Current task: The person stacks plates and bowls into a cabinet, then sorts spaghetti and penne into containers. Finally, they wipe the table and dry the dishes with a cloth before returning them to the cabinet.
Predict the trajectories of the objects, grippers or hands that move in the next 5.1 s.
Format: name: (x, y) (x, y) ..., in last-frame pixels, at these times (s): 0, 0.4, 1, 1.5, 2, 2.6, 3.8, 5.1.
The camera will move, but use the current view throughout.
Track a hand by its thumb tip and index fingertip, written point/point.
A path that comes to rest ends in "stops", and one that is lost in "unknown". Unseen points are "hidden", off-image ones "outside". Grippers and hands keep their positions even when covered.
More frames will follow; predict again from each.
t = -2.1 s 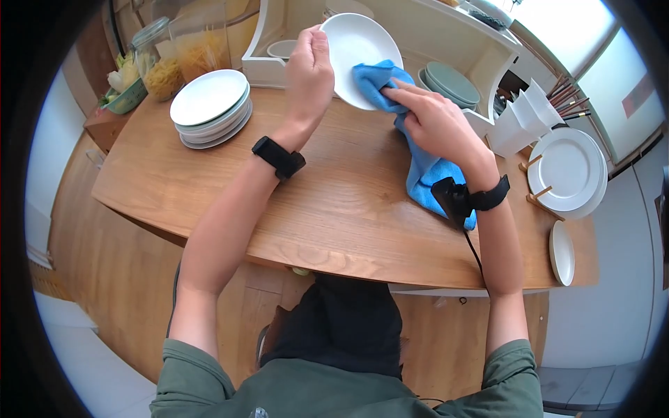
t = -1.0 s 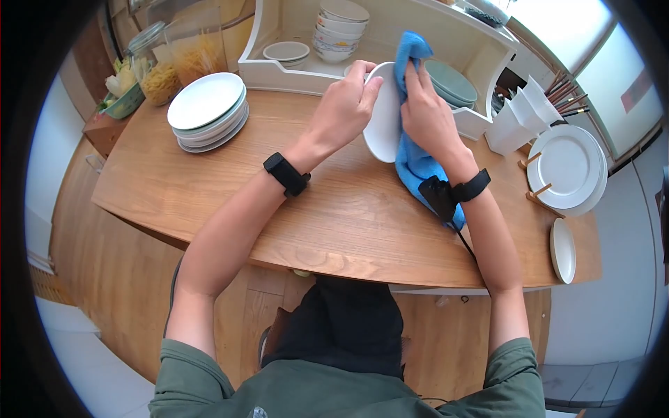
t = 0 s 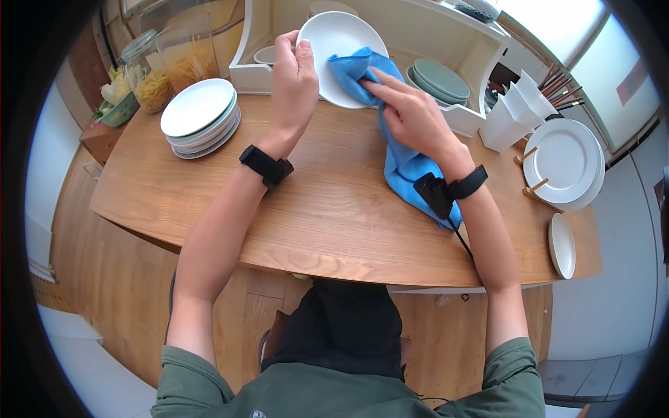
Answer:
white plate: (342, 59) (370, 106) (385, 96) (347, 47) (415, 58) (414, 94) (397, 92) (344, 56)
blue cloth: (399, 141) (408, 141) (424, 152) (383, 160) (424, 151) (447, 133) (442, 102) (394, 138)
left hand: (308, 38)/(310, 35) (363, 73)/(361, 66) (364, 68)/(367, 53) (295, 37)/(289, 28) (377, 73)/(374, 68) (396, 98)/(399, 112) (390, 81)/(394, 82) (310, 42)/(325, 47)
right hand: (389, 104)/(367, 85) (399, 98)/(397, 59) (429, 75)/(432, 69) (387, 75)/(374, 76) (465, 42)/(458, 45) (448, 44)/(470, 17) (433, 53)/(433, 42) (396, 71)/(393, 76)

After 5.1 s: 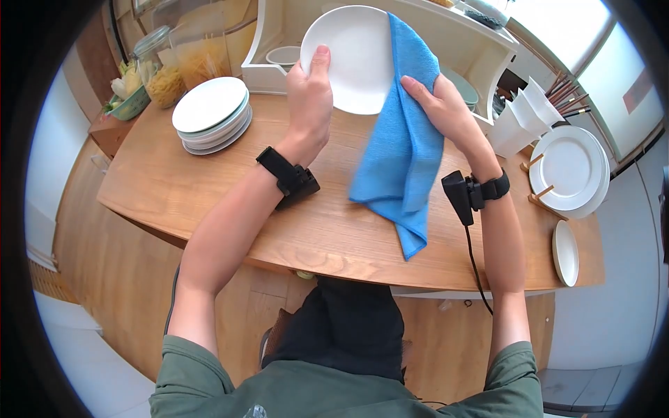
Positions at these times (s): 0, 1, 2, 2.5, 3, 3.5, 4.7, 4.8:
white plate: (355, 60) (354, 65) (373, 91) (368, 82) (372, 115) (366, 82) (372, 78) (364, 71)
blue cloth: (402, 141) (424, 146) (431, 147) (404, 151) (414, 148) (436, 152) (426, 163) (441, 163)
left hand: (322, 44)/(337, 50) (319, 41)/(332, 44) (343, 43)/(365, 63) (339, 42)/(358, 64) (369, 65)/(378, 80) (337, 39)/(358, 57) (340, 41)/(360, 62) (333, 39)/(349, 55)
right hand: (405, 75)/(402, 80) (404, 118)/(388, 97) (413, 102)/(413, 78) (376, 129)/(365, 102) (394, 109)/(397, 88) (417, 107)/(410, 85) (405, 139)/(388, 123) (428, 129)/(415, 117)

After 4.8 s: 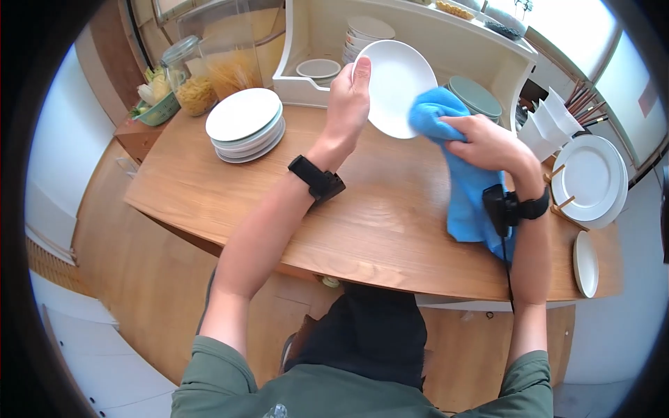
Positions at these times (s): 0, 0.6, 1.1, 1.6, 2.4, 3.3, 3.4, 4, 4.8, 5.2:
white plate: (395, 89) (359, 65) (243, 92) (232, 106) (240, 111) stops
blue cloth: (467, 176) (513, 173) (521, 176) (522, 176) (518, 176) (510, 175) (509, 170) (504, 169) (497, 151) (445, 163)
white plate: hidden (410, 96) (410, 96) (410, 96) (410, 96) (410, 96) (410, 96) (411, 91) (426, 63) (417, 116)
left hand: (364, 56)/(378, 71) (312, 46)/(330, 48) (210, 78)/(224, 81) (201, 93)/(209, 99) (216, 107)/(209, 119) (390, 84)/(374, 85) (397, 89)/(375, 89) (395, 90)/(380, 88) (400, 47)/(392, 38) (385, 90)/(389, 80)
right hand: (455, 144)/(443, 132) (518, 129)/(509, 114) (530, 128)/(519, 113) (531, 130)/(521, 112) (525, 131)/(516, 114) (516, 131)/(507, 118) (513, 130)/(505, 119) (508, 133)/(501, 124) (491, 112)/(492, 101) (412, 138)/(415, 123)

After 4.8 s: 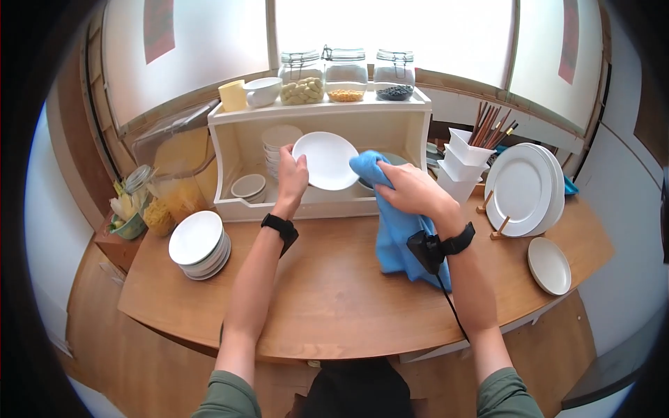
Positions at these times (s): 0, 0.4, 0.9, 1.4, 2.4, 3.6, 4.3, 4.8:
blue cloth: (397, 222) (347, 252) (363, 248) (328, 266) (332, 268) (331, 255) (330, 263) (351, 254)
white plate: (326, 161) (321, 217) (312, 222) (303, 215) (305, 220) (293, 211) (296, 215) (315, 230)
left hand: (302, 154)/(295, 146) (290, 203)/(294, 192) (282, 202)/(286, 194) (270, 197)/(277, 190) (277, 200)/(282, 192) (264, 198)/(270, 187) (267, 198)/(273, 191) (288, 204)/(294, 197)
right hand: (381, 191)/(383, 178) (314, 241)/(315, 228) (337, 212)/(347, 201) (304, 248)/(311, 239) (308, 243)/(313, 234) (307, 240)/(309, 226) (308, 244)/(311, 233) (328, 231)/(336, 216)

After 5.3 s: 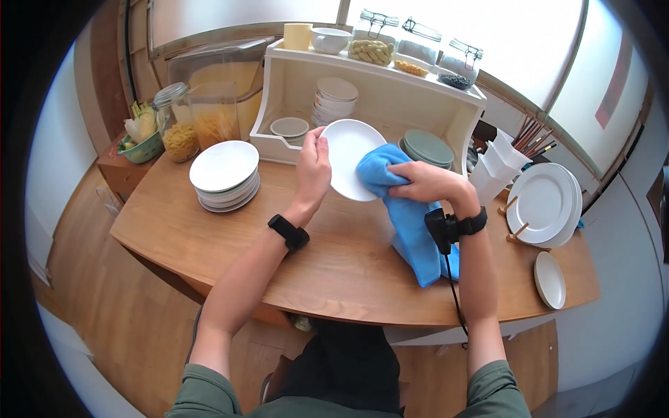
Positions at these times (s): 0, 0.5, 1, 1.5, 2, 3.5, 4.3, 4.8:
blue cloth: (411, 217) (401, 216) (413, 214) (413, 221) (386, 226) (457, 211) (464, 209) (490, 206)
white plate: (353, 160) (365, 177) (370, 185) (363, 174) (357, 180) (219, 157) (217, 165) (221, 163)
left hand: (321, 134)/(328, 130) (342, 145)/(348, 142) (349, 151)/(355, 148) (337, 143)/(344, 141) (345, 150)/(351, 148) (187, 139)/(197, 144) (192, 155)/(186, 159) (207, 149)/(188, 152)
right hand: (395, 190)/(394, 180) (378, 196)/(380, 182) (397, 186)/(397, 172) (395, 199)/(394, 188) (368, 201)/(370, 186) (457, 173)/(460, 161) (467, 173)/(468, 161) (502, 167)/(502, 158)

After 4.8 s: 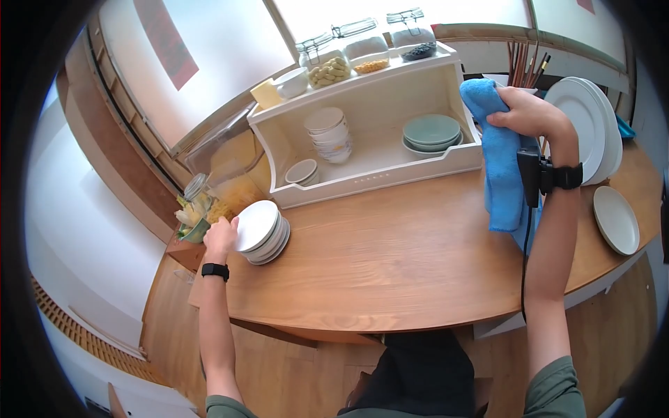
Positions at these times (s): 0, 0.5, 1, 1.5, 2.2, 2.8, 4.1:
blue cloth: (502, 167) (497, 161) (497, 159) (494, 157) (497, 159) (420, 204) (423, 217)
pale green bowl: (431, 130) (431, 130) (431, 130) (429, 125) (418, 111) (354, 195) (363, 217)
left hand: (237, 218)/(225, 226) (358, 153)/(349, 163) (421, 131)/(405, 148) (404, 131)/(402, 142) (389, 116)/(391, 119) (340, 191)/(347, 193) (350, 209)/(356, 215)
right hand: (493, 117)/(492, 106) (489, 121)/(489, 108) (488, 120)/(489, 111) (484, 120)/(488, 111) (486, 122)/(487, 112) (400, 178)/(405, 162) (408, 198)/(409, 197)

